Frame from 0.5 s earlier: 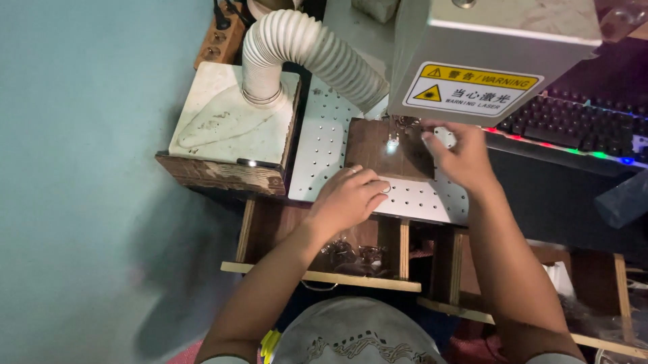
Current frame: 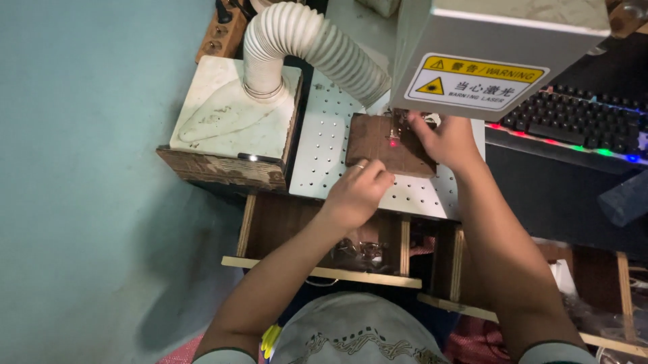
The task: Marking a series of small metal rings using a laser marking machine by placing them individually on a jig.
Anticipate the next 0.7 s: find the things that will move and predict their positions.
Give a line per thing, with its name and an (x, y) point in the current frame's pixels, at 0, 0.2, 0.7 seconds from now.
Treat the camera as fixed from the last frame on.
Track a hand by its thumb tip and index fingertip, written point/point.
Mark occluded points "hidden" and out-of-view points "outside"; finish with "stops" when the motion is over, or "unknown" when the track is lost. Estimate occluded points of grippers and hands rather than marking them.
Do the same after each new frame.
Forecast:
small metal ring: (391, 179) (385, 156) (388, 147)
left hand: (384, 178)/(380, 187) (382, 160)/(384, 159) (380, 145)/(385, 145)
right hand: (413, 114)/(414, 104) (421, 108)/(426, 91) (393, 158)/(389, 156)

